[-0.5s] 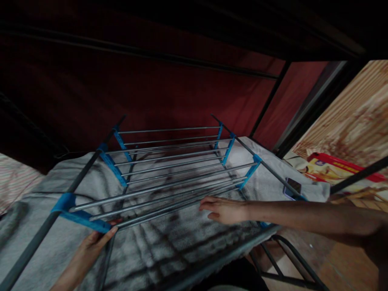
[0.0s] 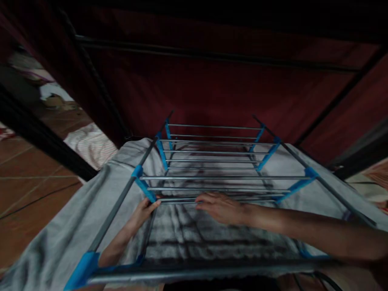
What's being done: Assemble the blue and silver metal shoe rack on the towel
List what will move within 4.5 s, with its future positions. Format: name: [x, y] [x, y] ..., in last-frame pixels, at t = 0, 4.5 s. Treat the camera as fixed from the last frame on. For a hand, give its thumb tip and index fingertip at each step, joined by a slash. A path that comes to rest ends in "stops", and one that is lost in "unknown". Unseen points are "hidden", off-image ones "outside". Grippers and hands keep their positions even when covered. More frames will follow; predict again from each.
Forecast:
silver metal rod: [215, 199] [226, 192]
left hand: [160, 202]/[159, 200] [268, 190]/[263, 188]
right hand: [207, 210]/[196, 211] [300, 177]/[293, 182]

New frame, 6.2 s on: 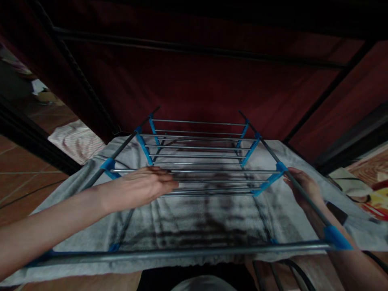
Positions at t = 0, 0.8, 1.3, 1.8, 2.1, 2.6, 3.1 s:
right hand: [294, 174]/[293, 172] [194, 210]/[183, 200] [171, 193]/[172, 192] [169, 193]/[172, 194] [169, 194]/[172, 196] [168, 195]/[171, 197] [166, 194]/[169, 193]

